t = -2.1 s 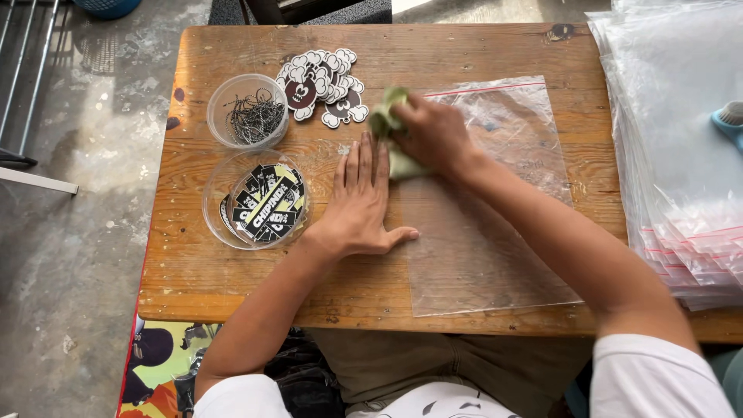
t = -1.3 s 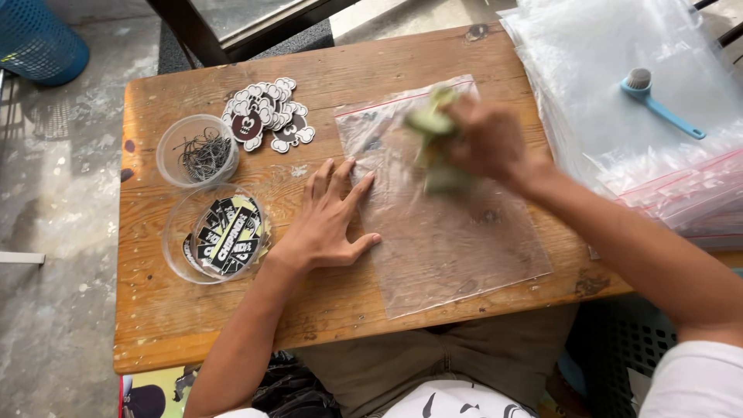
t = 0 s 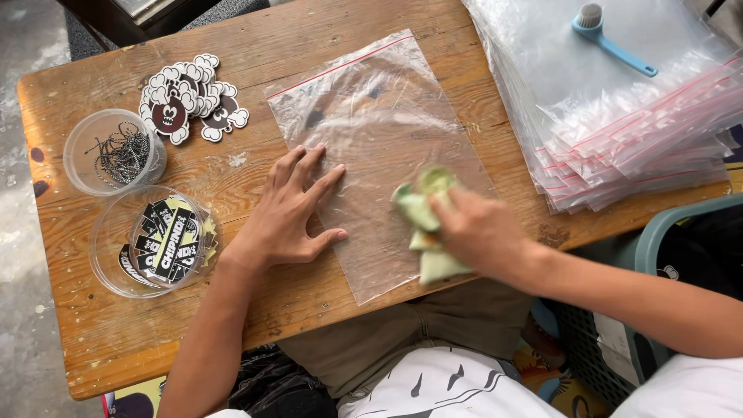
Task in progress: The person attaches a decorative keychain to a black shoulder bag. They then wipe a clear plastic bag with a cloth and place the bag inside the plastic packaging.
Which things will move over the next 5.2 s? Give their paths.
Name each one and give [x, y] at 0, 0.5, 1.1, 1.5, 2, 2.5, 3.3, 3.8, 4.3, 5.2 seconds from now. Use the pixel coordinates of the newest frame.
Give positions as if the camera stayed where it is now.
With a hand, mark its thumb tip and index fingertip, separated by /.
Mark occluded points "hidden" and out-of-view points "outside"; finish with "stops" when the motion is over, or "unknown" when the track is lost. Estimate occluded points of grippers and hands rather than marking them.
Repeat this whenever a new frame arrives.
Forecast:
green cloth: [431, 221] [333, 230] [312, 163] [338, 63] outside stops
clear plastic zip bag: [381, 165] [389, 162] [388, 170] [392, 171] [398, 161] [371, 149] [392, 132] [388, 126] [395, 111] [386, 131]
left hand: [346, 238]/[345, 170] [300, 184]/[320, 157] [341, 239]/[267, 146] [339, 233]/[327, 156] [361, 223]/[369, 210] [294, 142]/[313, 139] [409, 244]/[397, 229] [405, 230]/[398, 227] [351, 226]/[343, 188] [660, 300]/[657, 285]
right hand: [428, 231]/[429, 204] [332, 236]/[315, 204] [313, 167]/[292, 145] [332, 68]/[348, 46] outside [483, 210]/[454, 134] [460, 156]/[477, 111] [436, 222]/[431, 201] [494, 149]/[497, 131] outside

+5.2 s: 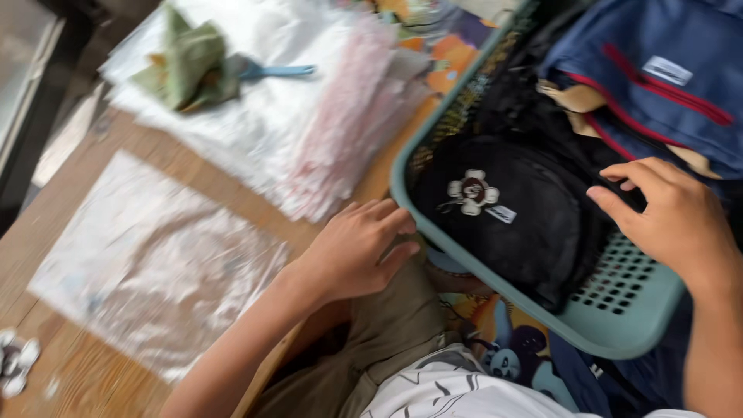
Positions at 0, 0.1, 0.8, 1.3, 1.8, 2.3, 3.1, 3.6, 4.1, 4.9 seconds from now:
black shoulder bag with skull keychain: [509, 218] [509, 218] [554, 205] [545, 184] [303, 234] [227, 278] [233, 263] [236, 275] [220, 282] [204, 295]
left hand: [415, 248]/[408, 237] [462, 215]/[454, 204] [483, 172]/[485, 145] [419, 162]/[409, 130] [122, 228]/[162, 218] [148, 294]/[108, 272] [173, 287]/[154, 286] [163, 285]/[175, 291] [163, 286]/[166, 296] [177, 286]/[170, 291]
right hand: [597, 192]/[609, 177] [632, 188]/[640, 185] [610, 208]/[619, 207] [654, 175]/[643, 150] [385, 180]/[369, 171] [255, 248]/[274, 212] [244, 216]/[251, 193] [200, 268]/[138, 239] [177, 307]/[150, 270] [210, 301]/[201, 277]

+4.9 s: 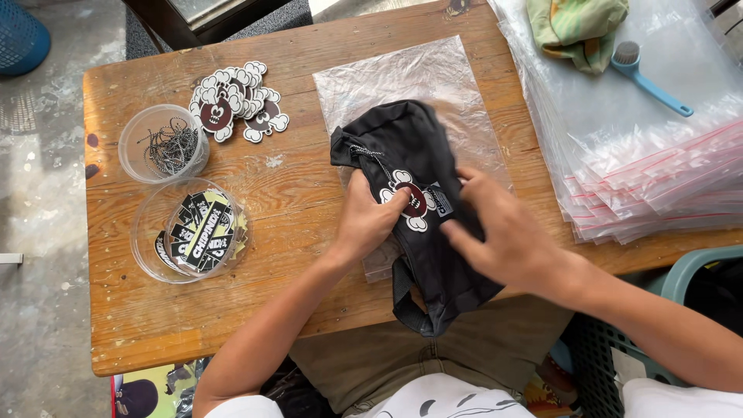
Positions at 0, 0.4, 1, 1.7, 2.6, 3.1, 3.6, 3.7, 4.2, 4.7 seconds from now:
clear plastic zip bag: [420, 128] [420, 128] [413, 153] [419, 142] [415, 125] [408, 114] [399, 125] stops
black shoulder bag with skull keychain: [420, 209] [400, 207] [535, 227] [551, 273] [476, 204] [453, 215] [449, 221] [448, 221] [447, 221] [424, 184]
left hand: [408, 184]/[386, 178] [394, 169]/[385, 184] [436, 280]/[419, 255] [442, 208]/[433, 217] [490, 200]/[480, 200] [439, 211]/[428, 210] [414, 241]/[408, 222] [432, 247]/[407, 221] [426, 299]/[402, 230] [405, 255]/[394, 227]
right hand: [447, 225]/[461, 201] [402, 248]/[420, 211] [555, 235]/[576, 234] [592, 312]/[590, 263] [497, 221]/[514, 209] [515, 186]/[548, 156] [515, 184]/[527, 183] [516, 192]/[525, 179] [521, 294]/[514, 172] [496, 239]/[502, 179]

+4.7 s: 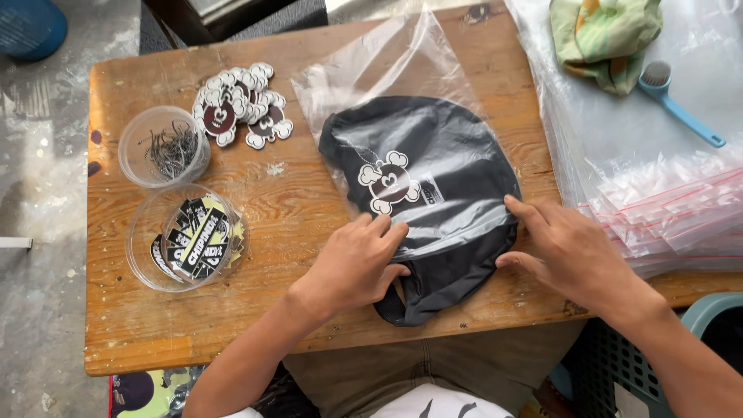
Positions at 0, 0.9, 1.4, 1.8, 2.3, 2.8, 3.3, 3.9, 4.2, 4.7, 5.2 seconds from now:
clear plastic zip bag: [406, 137] [416, 130] [430, 130] [429, 137] [433, 140] [437, 155] [441, 165] [436, 167] [438, 161] stops
black shoulder bag with skull keychain: [427, 200] [429, 184] [436, 165] [435, 166] [440, 150] [442, 151] [441, 158] [435, 158] [437, 152] stops
black CHIPINDI strip sticker: [203, 242] [203, 242] [203, 242] [203, 242] [203, 242] [203, 242] [203, 242] [203, 242] [203, 242] [207, 241] [148, 257]
left hand: [403, 272]/[393, 243] [384, 258]/[377, 226] [376, 231]/[370, 225] [396, 293]/[376, 241] [407, 255]/[383, 250] [360, 266]/[361, 250] [373, 286]/[393, 250] [343, 313]/[334, 257] [159, 274]/[155, 254] [133, 280]/[143, 267] [119, 283]/[125, 267]
right hand: [499, 261]/[509, 200] [506, 246]/[509, 200] [510, 233]/[523, 213] [509, 235]/[524, 218] [513, 232]/[520, 226] [532, 252]/[521, 231] [502, 286]/[507, 226] [436, 250]/[435, 203] [265, 264]/[263, 245] [224, 236]/[214, 221] [177, 241]/[183, 236]

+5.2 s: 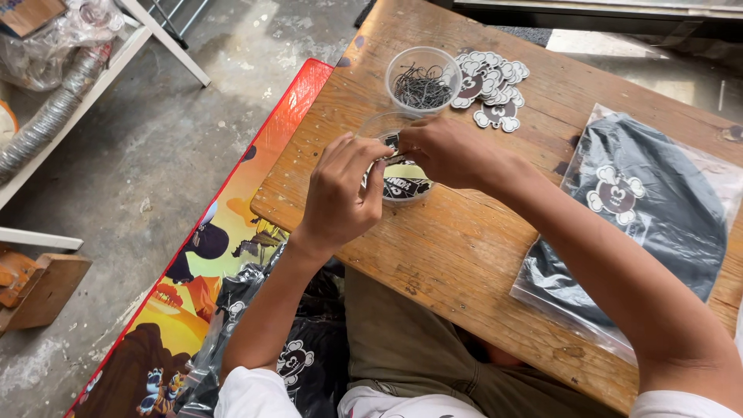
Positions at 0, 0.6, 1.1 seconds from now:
black CHIPINDI strip sticker: [392, 157] [553, 208] [715, 371]
left hand: [381, 162]/[395, 154] [531, 202]/[544, 196] [625, 348]/[667, 308]
right hand: [405, 158]/[407, 157] [597, 258]/[599, 241] outside

